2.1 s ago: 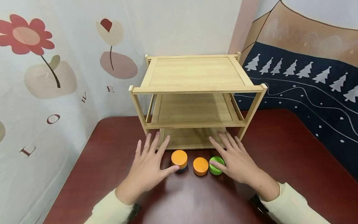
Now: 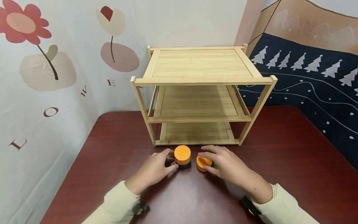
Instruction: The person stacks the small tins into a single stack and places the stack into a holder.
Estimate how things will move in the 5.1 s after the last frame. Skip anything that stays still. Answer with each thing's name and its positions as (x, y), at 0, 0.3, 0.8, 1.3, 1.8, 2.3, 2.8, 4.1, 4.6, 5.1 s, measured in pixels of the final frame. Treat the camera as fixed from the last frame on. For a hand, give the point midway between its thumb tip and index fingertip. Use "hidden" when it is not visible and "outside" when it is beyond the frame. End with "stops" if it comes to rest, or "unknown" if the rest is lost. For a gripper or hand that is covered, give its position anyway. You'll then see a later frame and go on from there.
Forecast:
right hand: (197, 161) (197, 165) (198, 168) (198, 168) (198, 168) (198, 168) (198, 168) (196, 172) stops

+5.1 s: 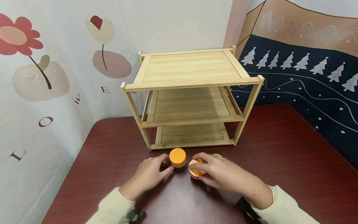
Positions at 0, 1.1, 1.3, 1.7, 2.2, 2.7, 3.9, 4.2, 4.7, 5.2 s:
small round orange tin: (196, 168) (194, 168) (193, 167) (191, 166) (189, 163) (189, 161) (185, 156) (183, 154) (181, 152) (178, 150)
right hand: (189, 174) (186, 175) (185, 174) (184, 172) (182, 170) (181, 168) (178, 162) (176, 160) (174, 158) (171, 156)

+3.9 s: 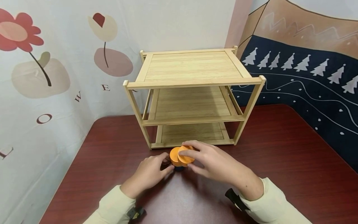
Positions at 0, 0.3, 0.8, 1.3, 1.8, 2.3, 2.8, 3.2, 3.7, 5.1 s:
small round orange tin: (186, 155) (184, 153) (182, 152) (179, 150) stops
right hand: (179, 161) (177, 159) (175, 157) (172, 155) (170, 154) (170, 153) (171, 153) (176, 153) (185, 154) (199, 156)

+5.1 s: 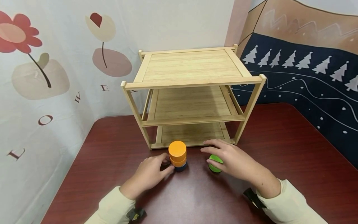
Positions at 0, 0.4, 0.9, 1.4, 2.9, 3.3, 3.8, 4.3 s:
right hand: (199, 157) (200, 157) (201, 157) (204, 161) (204, 162) (204, 162) stops

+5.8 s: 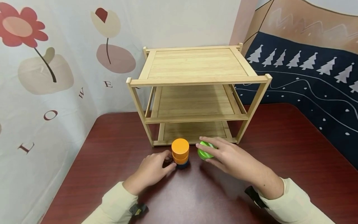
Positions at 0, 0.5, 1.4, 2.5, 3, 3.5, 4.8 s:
small round green tin: (206, 150) (202, 150) (194, 147) (186, 144) (183, 143) stops
right hand: (196, 155) (193, 155) (184, 151) (175, 148) (171, 146) (169, 145) (177, 145)

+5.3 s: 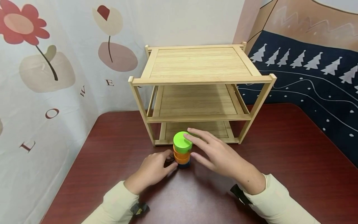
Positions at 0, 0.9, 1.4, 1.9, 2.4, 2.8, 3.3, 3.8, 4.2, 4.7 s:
right hand: (183, 146) (187, 141) (186, 143) (184, 150) (183, 154) (183, 154) (182, 158) (180, 162) stops

